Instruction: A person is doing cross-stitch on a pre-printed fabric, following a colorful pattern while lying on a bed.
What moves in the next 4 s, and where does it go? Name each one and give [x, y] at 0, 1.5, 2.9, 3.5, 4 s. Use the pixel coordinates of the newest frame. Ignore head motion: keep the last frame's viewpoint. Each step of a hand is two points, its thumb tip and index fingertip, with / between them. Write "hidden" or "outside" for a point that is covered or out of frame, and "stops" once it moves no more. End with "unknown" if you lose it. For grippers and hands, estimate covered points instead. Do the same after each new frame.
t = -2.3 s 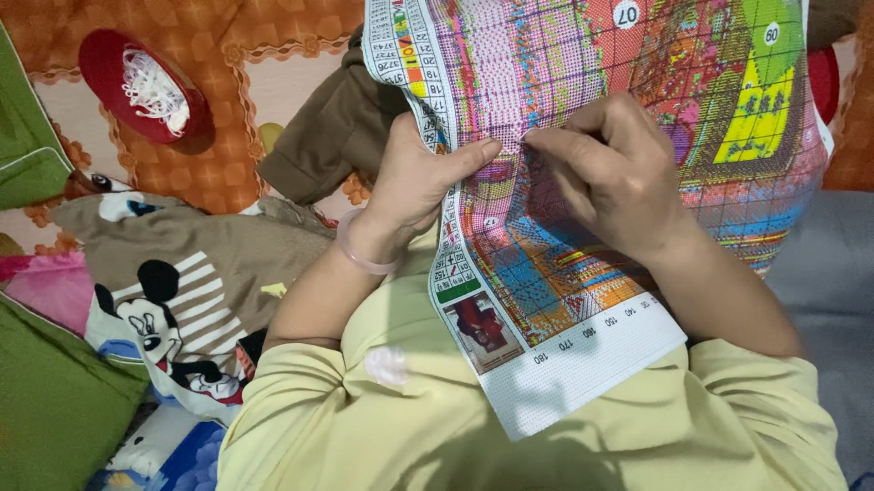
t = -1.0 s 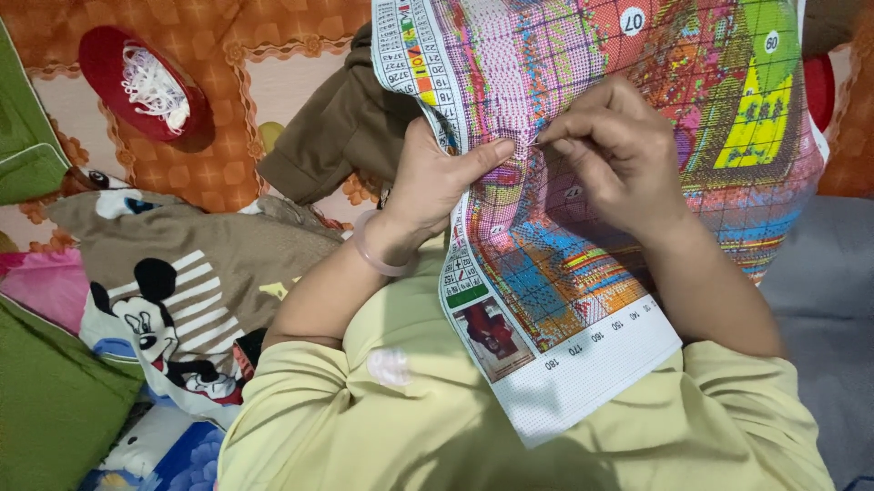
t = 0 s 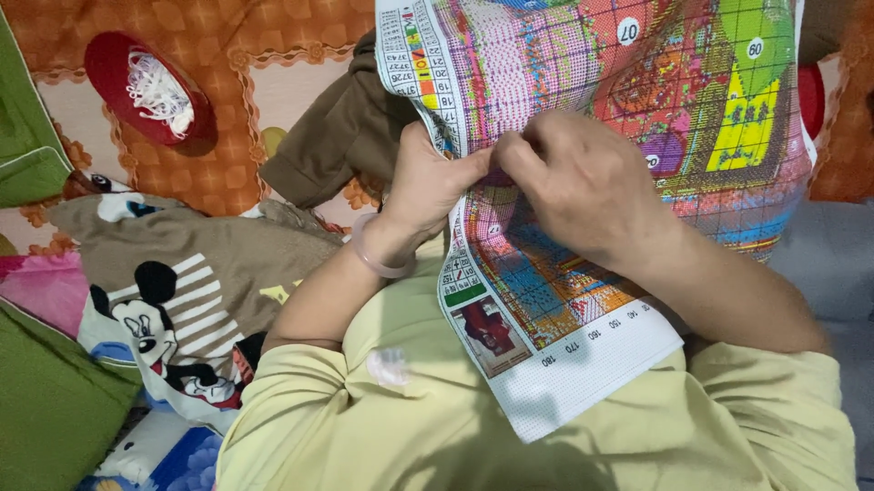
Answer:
needle with pale pink thread: [497, 150] [526, 138] [522, 140] [514, 138] [509, 124]
left hand: [516, 149]/[502, 120] [498, 140]/[492, 110] [510, 128]/[498, 108] [511, 145]/[496, 117] [509, 144]/[501, 114]
right hand: [519, 154]/[509, 139] [546, 141]/[540, 129] [536, 138]/[533, 136] [521, 132]/[515, 121] [542, 84]/[529, 99]

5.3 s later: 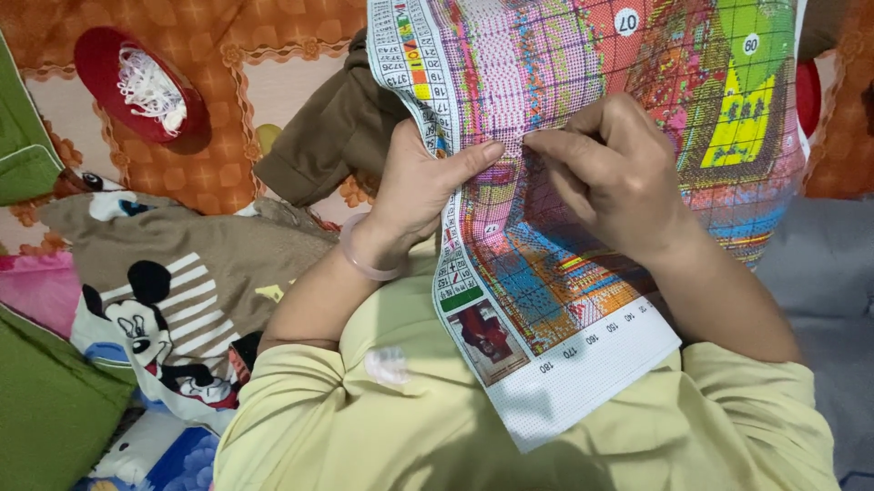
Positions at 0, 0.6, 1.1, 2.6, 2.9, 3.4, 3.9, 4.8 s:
needle with pale pink thread: [520, 140] [520, 141] [524, 141] [523, 138] [492, 142] [589, 136] [769, 58] [796, 42]
left hand: [499, 147]/[494, 116] [499, 148]/[492, 117] [500, 143]/[495, 112] [502, 138]/[495, 110] [498, 135]/[491, 112] [492, 135]/[483, 102] [487, 190]/[487, 135] [483, 108]/[485, 70]
right hand: [550, 145]/[534, 133] [548, 146]/[531, 134] [536, 137]/[536, 132] [534, 131]/[538, 131] [505, 137]/[501, 133] [657, 107]/[647, 101] outside/[854, 88] outside/[831, 69]

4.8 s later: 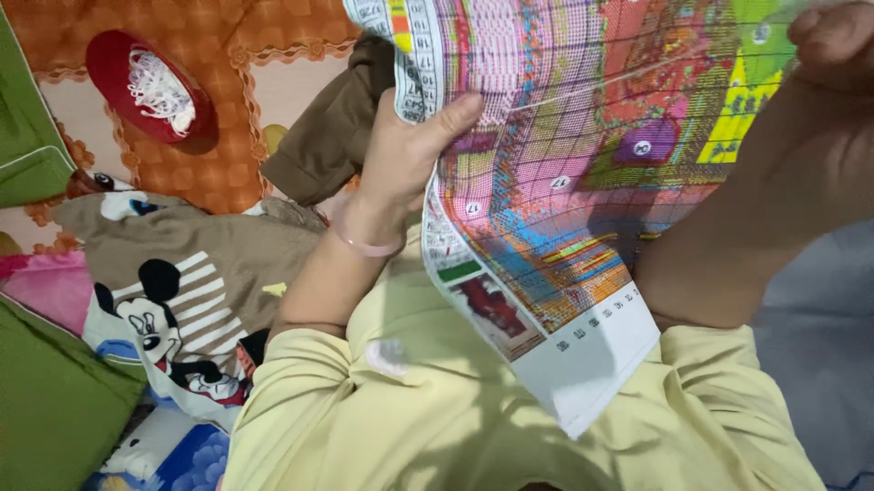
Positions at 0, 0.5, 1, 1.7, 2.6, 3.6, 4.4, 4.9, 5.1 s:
colorful printed cross-stitch fabric: [602, 166] [605, 158] [573, 150] [570, 149] [574, 150] [583, 156] stops
needle with pale pink thread: [792, 30] [696, 48] [599, 67] [717, 176] [492, 113] [495, 112] [506, 110] [509, 117] [508, 117]
left hand: [477, 103]/[479, 65] [469, 139]/[458, 132] [471, 104]/[455, 39] [468, 122]/[460, 93] [470, 125]/[461, 91] [479, 133]/[468, 101] [488, 137]/[479, 107] [491, 139]/[479, 113] [490, 139]/[479, 114]
right hand: outside/[828, 57] [863, 6]/[780, 31] [711, 24]/[711, 16] [846, 192]/[834, 187] [519, 114]/[502, 103] [502, 98]/[523, 101] [509, 99]/[504, 108] [514, 107]/[504, 114] [512, 108]/[505, 117]

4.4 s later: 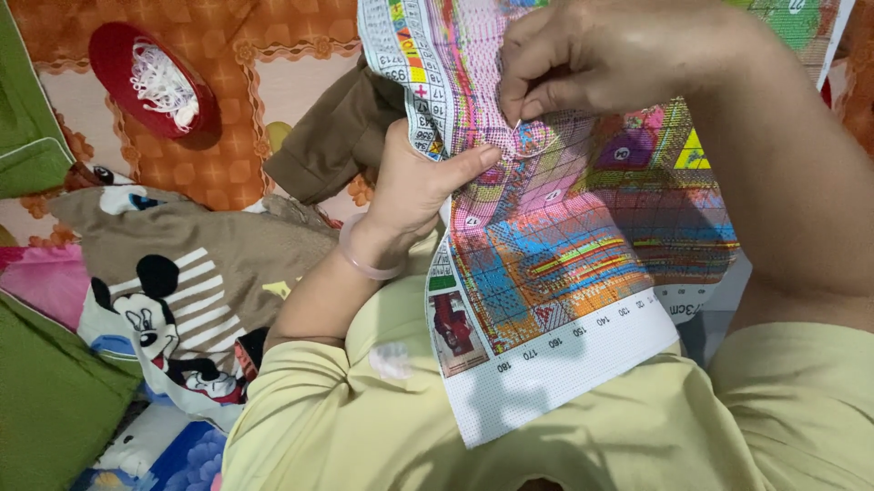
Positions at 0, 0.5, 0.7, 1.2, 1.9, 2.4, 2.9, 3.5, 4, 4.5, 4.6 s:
needle with pale pink thread: [516, 125] [519, 132] [518, 133] [512, 127] [497, 145] [543, 219] [531, 185] [519, 150] [523, 146] stops
right hand: [520, 115]/[514, 123] [524, 123]/[514, 129] [523, 124]/[515, 132] [521, 120]/[510, 119] [512, 150]/[501, 145] [589, 236]/[569, 245] [854, 97]/[837, 131] [551, 154]/[531, 146] [554, 155]/[532, 141] [539, 143]/[539, 139] [539, 140]/[539, 138]

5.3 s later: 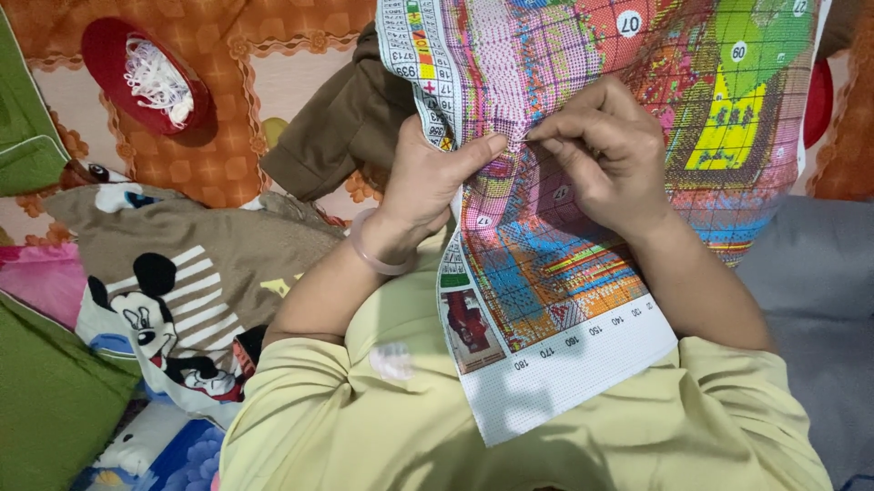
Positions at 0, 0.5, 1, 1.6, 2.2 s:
needle with pale pink thread: [523, 139] [524, 137] [492, 143] [736, 68] [523, 133]
right hand: [542, 133]/[535, 131] [537, 129]/[539, 129] [502, 140]/[507, 143] [855, 102]/[784, 114] [556, 128]/[530, 121]

